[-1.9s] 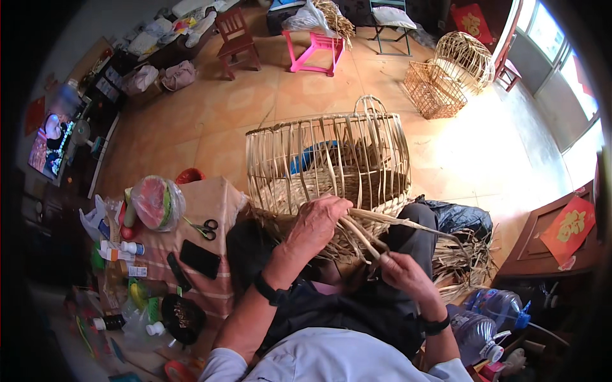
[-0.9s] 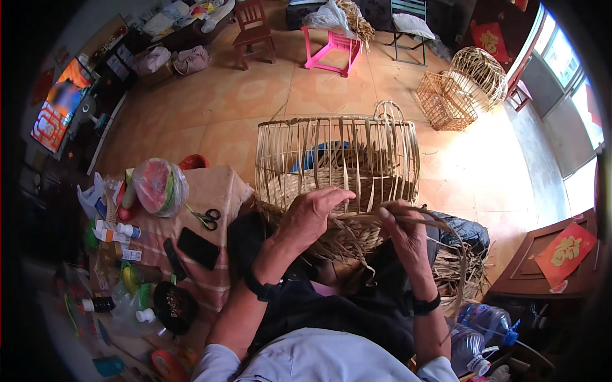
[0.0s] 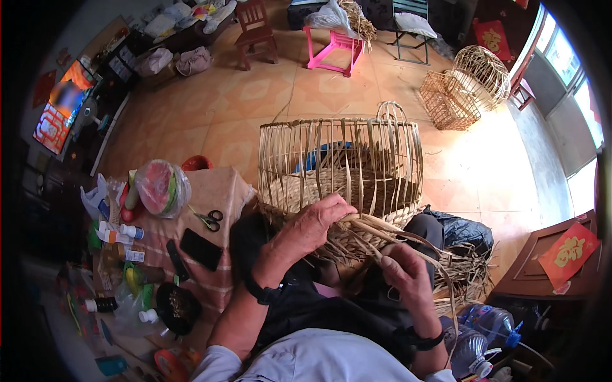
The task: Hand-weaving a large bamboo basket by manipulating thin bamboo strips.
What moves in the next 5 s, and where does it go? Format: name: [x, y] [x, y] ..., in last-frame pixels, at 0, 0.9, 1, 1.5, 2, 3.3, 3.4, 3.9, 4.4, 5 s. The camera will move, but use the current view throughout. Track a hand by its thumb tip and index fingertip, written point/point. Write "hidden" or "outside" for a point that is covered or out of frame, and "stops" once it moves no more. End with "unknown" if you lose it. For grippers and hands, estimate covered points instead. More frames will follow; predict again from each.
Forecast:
large half-woven basket: [340, 183] [327, 180] [330, 180] [333, 179] [328, 180] [336, 183] [335, 182] [340, 181] [340, 182] [344, 184]
left hand: [332, 219]/[355, 210] [357, 220]/[361, 212] [354, 223]/[366, 203] [364, 229]/[363, 212] [366, 221]/[366, 207] [359, 231]/[371, 213] [362, 228]/[369, 216] [358, 216]/[365, 202] [364, 225]/[361, 206] [362, 226]/[365, 219]
right hand: [384, 261]/[383, 258] [387, 200]/[384, 196] [390, 177]/[386, 178] [369, 202]/[368, 196] [410, 214]/[409, 211] [390, 252]/[398, 248] [410, 251]/[406, 249] [387, 188]/[385, 193] [372, 200]/[367, 196] [364, 199]/[365, 192]

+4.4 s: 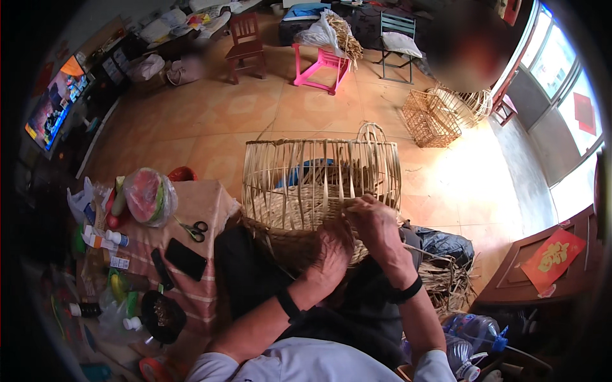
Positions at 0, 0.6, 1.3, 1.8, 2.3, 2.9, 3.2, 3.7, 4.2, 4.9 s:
large half-woven basket: [321, 198] [325, 200] [324, 198] [350, 196] [338, 190] [330, 189] [327, 189] [337, 189] [330, 192] [309, 195]
flat dried weaving strip: hidden hidden hidden hidden hidden [389, 260] [385, 261] [401, 282] [464, 232] [348, 227]
left hand: [344, 238]/[341, 221] [342, 239]/[344, 232] [337, 239]/[341, 233] [312, 237]/[306, 226] [284, 237]/[287, 216] [277, 238]/[277, 224] [276, 238]/[273, 223] [283, 239]/[287, 220] [295, 237]/[300, 213] [312, 219]/[312, 203]
right hand: [351, 214]/[347, 210] [344, 214]/[344, 207] [361, 217]/[367, 214] [350, 207]/[352, 217] [426, 249]/[411, 254] [405, 272]/[406, 270] [404, 270]/[404, 270] [405, 288]/[406, 289] [461, 247]/[460, 245] [369, 243]/[371, 231]

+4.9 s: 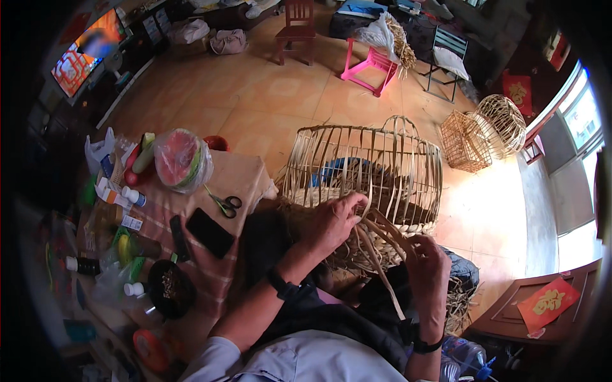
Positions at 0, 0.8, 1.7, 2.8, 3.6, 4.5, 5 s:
flat dried weaving strip: [394, 232] [381, 238] [378, 235] hidden hidden hidden hidden
left hand: [359, 217]/[363, 202] [358, 216]/[359, 207] [359, 220]/[362, 214] [358, 233]/[367, 222] [350, 221]/[354, 211] [356, 222]/[357, 214] [369, 239]/[371, 208]
right hand: [410, 251]/[413, 240] [393, 252]/[396, 242] [391, 250]/[397, 245] [400, 224]/[379, 238] [368, 228]/[372, 211] [361, 214]/[364, 205] [386, 190]/[380, 192]

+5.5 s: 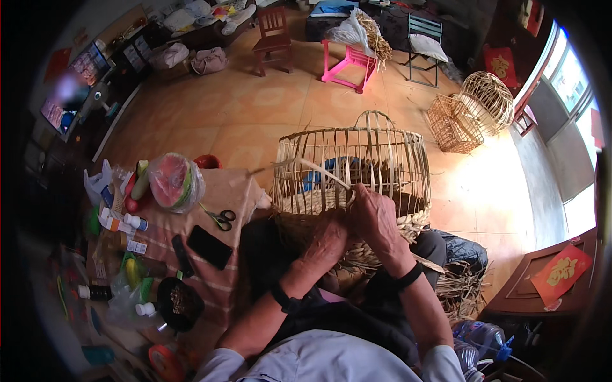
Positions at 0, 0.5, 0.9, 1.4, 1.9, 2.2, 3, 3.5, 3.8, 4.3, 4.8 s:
left hand: [354, 237]/[356, 224] [348, 234]/[353, 214] [341, 217]/[354, 203] [346, 221]/[365, 210] [352, 236]/[368, 209] [358, 236]/[369, 214] [359, 218]/[358, 215] [362, 226]/[365, 206] [364, 245]/[365, 224] [371, 241]/[362, 219] [366, 235]/[365, 210]
right hand: [353, 204]/[356, 196] [380, 222]/[384, 212] [386, 215]/[385, 220] [436, 222]/[423, 227] [397, 259]/[381, 260] [381, 257]/[368, 252] [368, 213]/[372, 202] [376, 186]/[372, 185] [375, 193]/[374, 194] [370, 202]/[373, 199] [389, 212]/[398, 202]

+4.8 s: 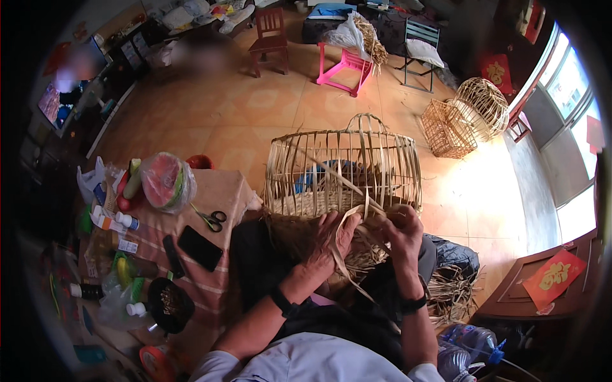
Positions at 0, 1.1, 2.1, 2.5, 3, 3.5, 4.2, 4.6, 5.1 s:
left hand: [357, 239]/[356, 213] [354, 245]/[351, 228] [317, 231]/[332, 221] [317, 229]/[331, 219] [317, 243]/[332, 222] [327, 239]/[330, 226] [339, 251]/[332, 215] [346, 255]/[338, 227] [336, 254]/[337, 229]
right hand: [380, 216]/[390, 207] [382, 219]/[385, 222] [433, 242]/[419, 245] [454, 275]/[442, 276] [335, 271]/[345, 264] [413, 225]/[388, 240] [344, 205]/[341, 200] [340, 220]/[341, 218] [358, 231]/[362, 215]

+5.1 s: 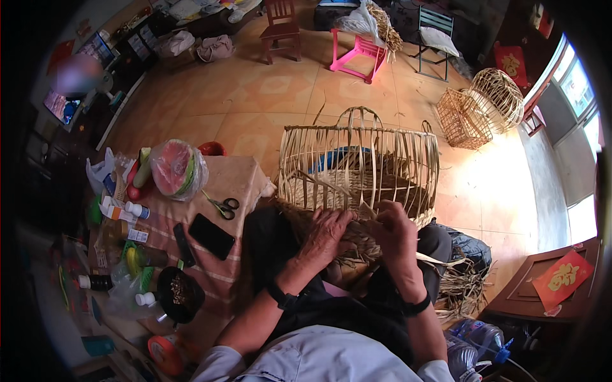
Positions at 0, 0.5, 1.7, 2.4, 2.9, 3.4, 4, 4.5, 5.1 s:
large half-woven basket: [358, 189] [356, 181] [379, 180] [372, 183] [366, 182] [359, 181] [353, 180] stops
thin dried weaving strip: hidden hidden [440, 290] [445, 282] [449, 276] [488, 234] [380, 220] [374, 212] hidden
left hand: [352, 244]/[353, 218] [353, 244]/[356, 222] [330, 209]/[330, 207] [339, 216]/[340, 214] [344, 217]/[347, 212] [353, 216]/[353, 204] [359, 214]/[358, 208] [354, 214]/[359, 199] [358, 211]/[356, 214]
right hand: [374, 220]/[380, 204] [386, 233]/[390, 229] [451, 286]/[448, 289] [416, 277]/[417, 278] [445, 262]/[449, 260] [484, 231]/[482, 221] [382, 217]/[383, 214] [373, 212]/[377, 211] [379, 221]/[384, 215]

